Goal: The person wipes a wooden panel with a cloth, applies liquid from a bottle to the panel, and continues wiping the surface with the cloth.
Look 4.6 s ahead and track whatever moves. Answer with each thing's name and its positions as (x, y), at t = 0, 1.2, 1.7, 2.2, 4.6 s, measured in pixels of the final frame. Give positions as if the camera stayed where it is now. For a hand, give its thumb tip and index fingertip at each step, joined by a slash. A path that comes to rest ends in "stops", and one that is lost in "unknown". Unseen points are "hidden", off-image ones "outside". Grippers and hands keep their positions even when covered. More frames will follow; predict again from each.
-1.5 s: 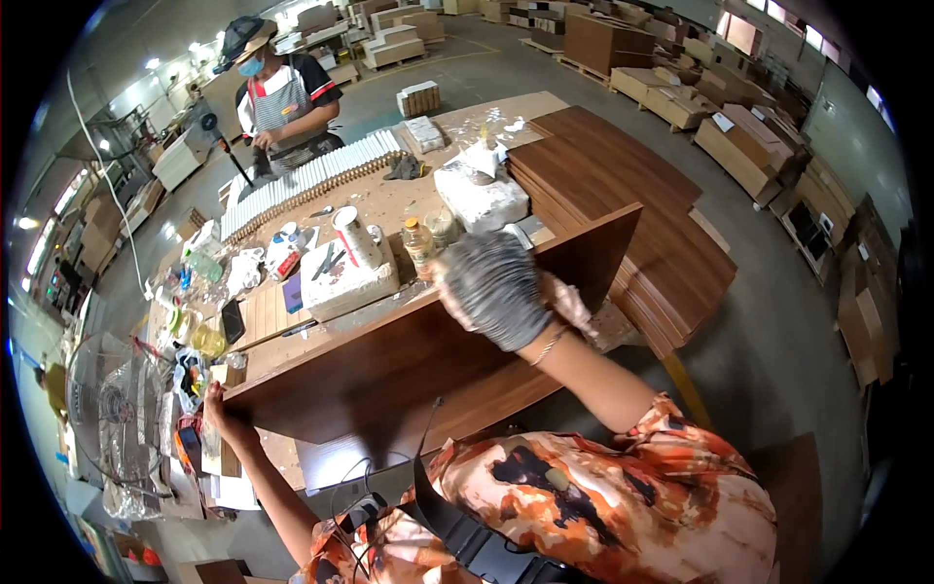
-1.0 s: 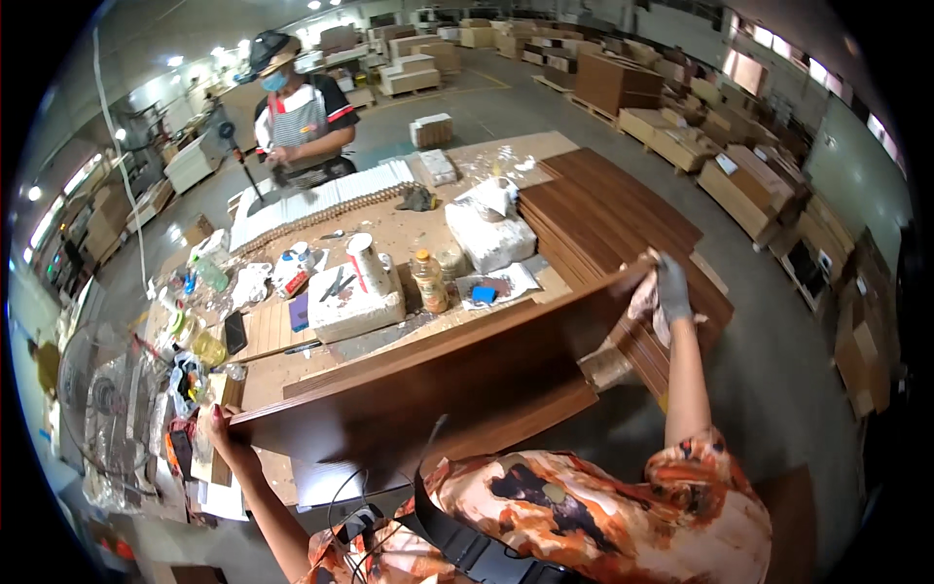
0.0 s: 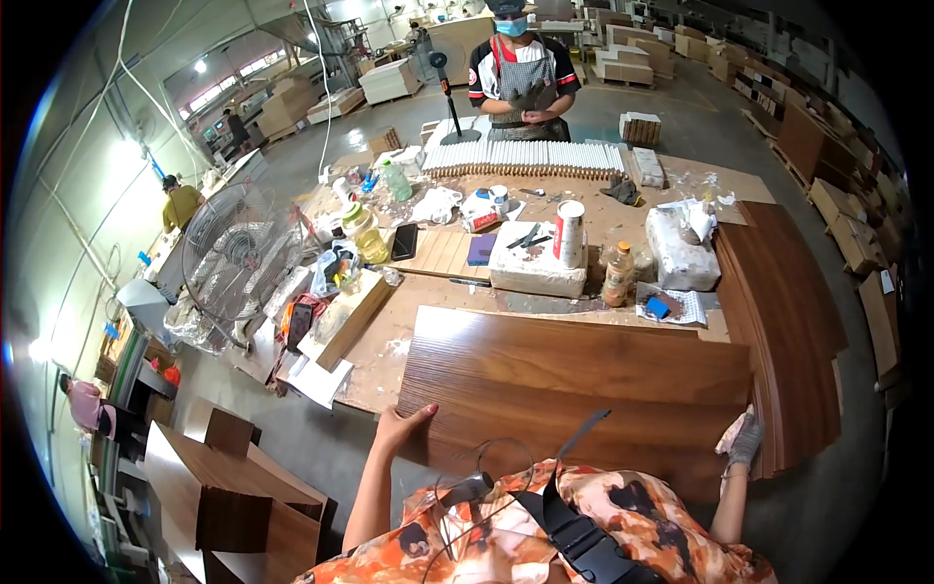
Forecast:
brown wooden panel: (581, 409) (586, 423) (583, 395) (572, 362) (587, 353)
orange and white patterned cloth: (733, 434) (772, 430) (795, 370) (812, 264) (736, 389)
left hand: (430, 411)/(417, 411) (379, 439)/(396, 394) (382, 374)/(375, 362) (380, 302)/(387, 311) (421, 339)/(422, 344)
right hand: (751, 409)/(739, 413) (755, 419)/(754, 425) (778, 359)/(777, 369) (803, 266)/(794, 248) (763, 344)/(755, 359)

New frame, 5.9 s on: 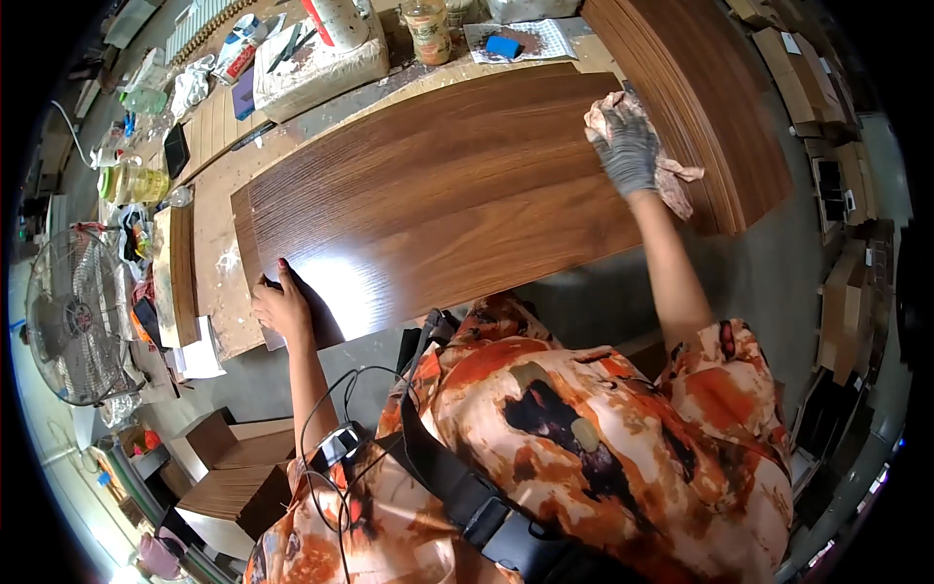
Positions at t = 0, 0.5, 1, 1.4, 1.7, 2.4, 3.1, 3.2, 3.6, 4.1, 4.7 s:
brown wooden panel: (438, 204) (451, 184) (438, 166) (445, 151) (433, 159) (432, 185) (435, 181) (427, 181) (382, 201) (333, 219) (322, 227)
orange and white patterned cloth: (642, 150) (418, 231) (500, 126) (485, 166) (333, 170) (396, 251) (340, 191) (356, 181) (353, 187) (331, 185) (316, 200)
small blue scraper: (502, 47) (502, 47) (502, 47) (502, 47) (502, 47) (502, 47) (502, 47) (502, 47) (518, 40) (289, 111) (247, 160)
left hand: (282, 255)/(268, 275) (283, 259)/(258, 270) (276, 249)/(247, 259) (475, 190)/(463, 152) (323, 195)/(299, 178) (383, 275)/(352, 249) (325, 201)/(292, 182) (320, 204)/(294, 184) (346, 205)/(300, 182) (328, 202)/(297, 183) (326, 200)/(298, 181)
right hand: (614, 130)/(625, 109) (362, 269)/(349, 227) (478, 143)/(489, 86) (496, 124)/(497, 90) (593, 93)/(613, 94) (619, 119)/(631, 116) (622, 107)/(639, 99) (588, 76)/(603, 65) (518, 48)/(524, 34) (315, 106)/(315, 97) (246, 163)/(259, 149)

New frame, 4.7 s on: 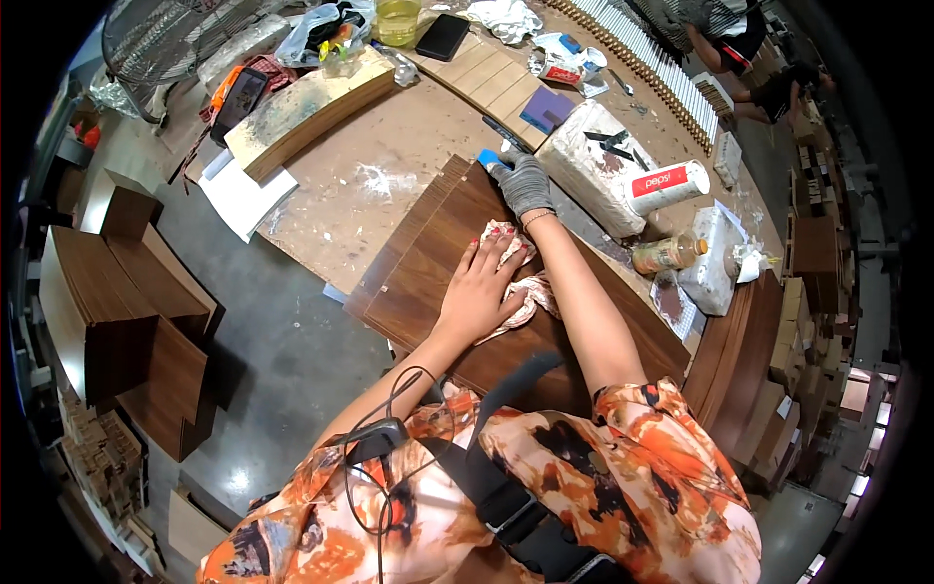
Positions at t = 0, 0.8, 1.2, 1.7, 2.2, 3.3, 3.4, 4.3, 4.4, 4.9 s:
brown wooden panel: (511, 307) (529, 312) (541, 314) (551, 327) (560, 335) (555, 337) (558, 334) (551, 329) stops
orange and white patterned cloth: (518, 277) (525, 282) (536, 286) (540, 289) (543, 282) (536, 274) (542, 277) (533, 251) (516, 223) (611, 292)
small blue scraper: (489, 159) (541, 193) (579, 230) (624, 273) (654, 306) (692, 316) (685, 311) (676, 318) stops
left hand: (525, 288)/(522, 248) (520, 288)/(520, 248) (518, 288)/(518, 249) (517, 287)/(520, 249) (509, 285)/(517, 247) (503, 280)/(510, 245) (511, 280)/(521, 246) (451, 266)/(453, 231) stops
right hand: (486, 159)/(497, 160) (538, 191)/(544, 194) (575, 231)/(578, 236) (617, 268)/(618, 276) (645, 303)/(647, 304) (683, 318)/(691, 312) (676, 310)/(684, 305) (491, 248)/(498, 213) (473, 214)/(478, 185) (577, 272)/(594, 248)

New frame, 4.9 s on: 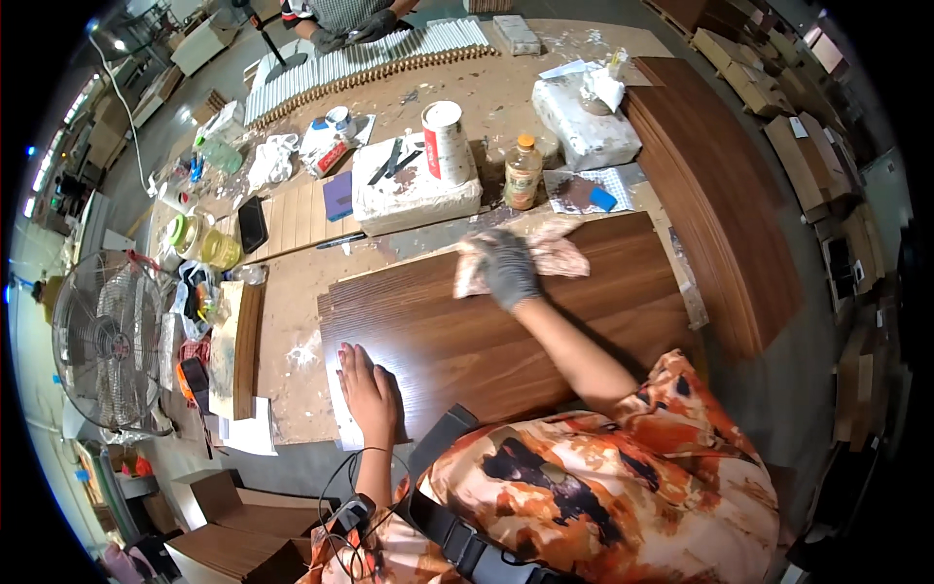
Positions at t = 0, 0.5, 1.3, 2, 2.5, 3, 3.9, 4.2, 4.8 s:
brown wooden panel: (504, 328) (516, 322) (516, 314) (516, 314) (527, 308) (515, 313) (506, 322) (503, 328) (503, 316)
orange and white patterned cloth: (518, 253) (531, 278) (513, 311) (555, 297) (528, 308) (576, 249) (584, 250) (552, 230) (340, 287)
left hand: (376, 370)/(356, 347) (376, 366)/(356, 345) (513, 360)/(509, 328) (534, 340)/(537, 322) (509, 333)/(504, 324) (374, 357)/(350, 338) (363, 369)/(337, 352) (363, 373)/(338, 354) (359, 380)/(334, 361)
right hand: (478, 268)/(468, 241) (490, 298)/(482, 275) (505, 315)/(491, 305) (581, 296)/(602, 261) (529, 339)/(517, 307) (567, 268)/(568, 247) (624, 243)/(621, 245) (590, 226)/(571, 213) (327, 303)/(324, 287)

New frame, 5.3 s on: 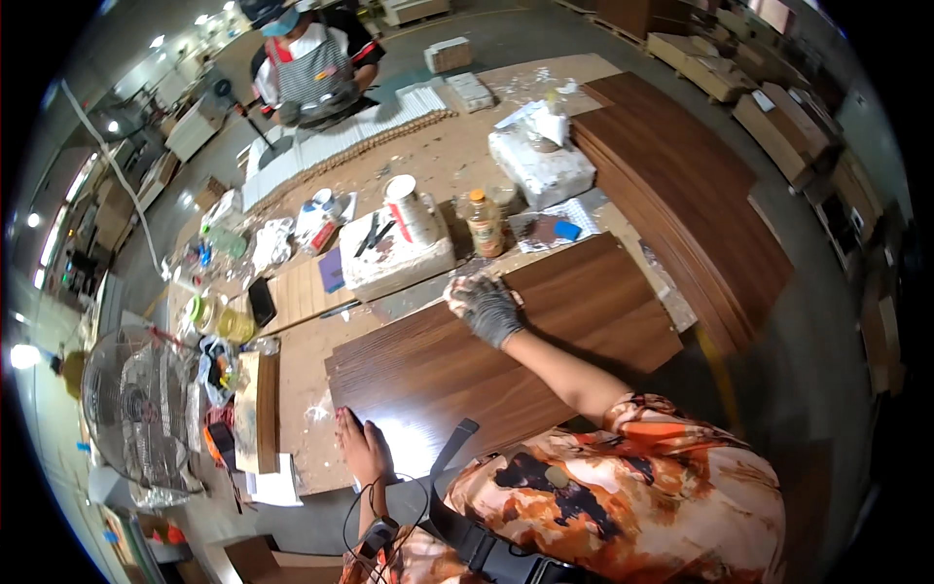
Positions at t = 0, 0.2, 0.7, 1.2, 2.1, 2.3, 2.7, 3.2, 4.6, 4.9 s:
brown wooden panel: (504, 358) (491, 354) (503, 352) (511, 351) (490, 356) (478, 363) (491, 359) (495, 355) (478, 315) (496, 369)
orange and white patterned cloth: (470, 293) (549, 258) (486, 328) (661, 306) (521, 272) (406, 338) (407, 423) (644, 282) (668, 191) (695, 200)
left hand: (366, 425)/(344, 409) (362, 429)/(340, 415) (359, 429)/(337, 415) (378, 415)/(351, 401) (390, 484)/(363, 475) (365, 507)/(346, 502) (369, 452)/(353, 437) (376, 389)/(352, 378) (227, 375)/(227, 358) (225, 421)/(233, 400)
right hand: (460, 306)/(456, 292) (531, 264)/(531, 260) (511, 315)/(508, 312) (644, 314)/(649, 301) (505, 290)/(505, 270) (402, 354)/(395, 341) (419, 449)/(401, 438) (631, 285)/(637, 274) (680, 180)/(667, 172) (730, 207)/(725, 188)

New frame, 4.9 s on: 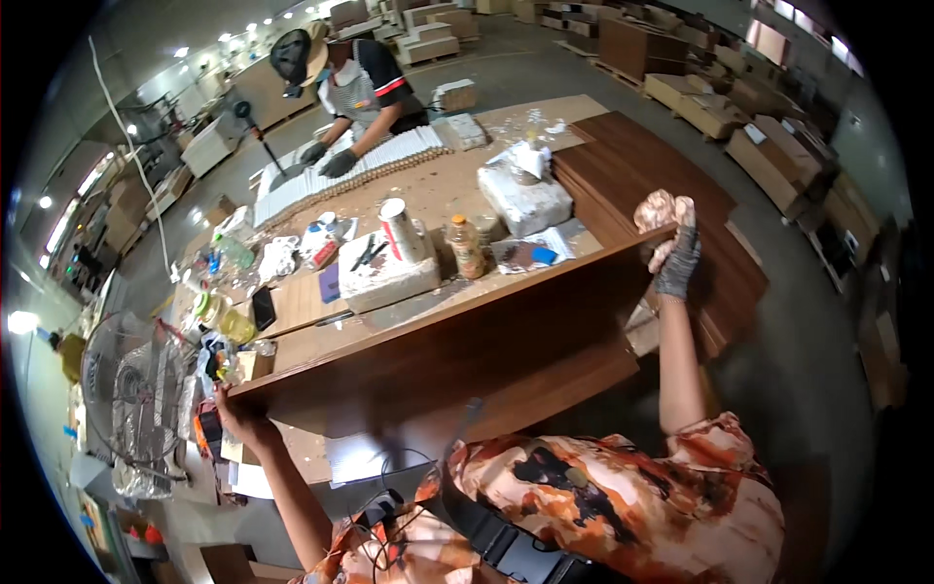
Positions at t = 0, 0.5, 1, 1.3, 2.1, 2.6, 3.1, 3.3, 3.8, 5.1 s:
brown wooden panel: (467, 358) (506, 415) (538, 404) (605, 347) (726, 330) (716, 307) (691, 267) (698, 263) (695, 260) (693, 241)
orange and white patterned cloth: (661, 216) (718, 305) (749, 334) (812, 336) (802, 447) (769, 438) (794, 348) (746, 332) (776, 300) (753, 287)
left hand: (220, 385)/(230, 370) (278, 445)/(301, 436) (287, 427)/(297, 418) (330, 362)/(340, 354) (590, 224)/(589, 232) (640, 260)/(636, 237) (670, 243)/(658, 217) (692, 273)/(681, 241) (694, 265)/(680, 233) (704, 279)/(700, 259)
right hand: (694, 219)/(691, 203) (723, 303)/(718, 293) (749, 365)/(753, 341) (806, 358)/(808, 350) (785, 449)/(782, 452) (758, 451)/(746, 449) (780, 366)/(786, 356) (734, 341)/(736, 326) (763, 305)/(761, 295) (736, 287)/(741, 278)

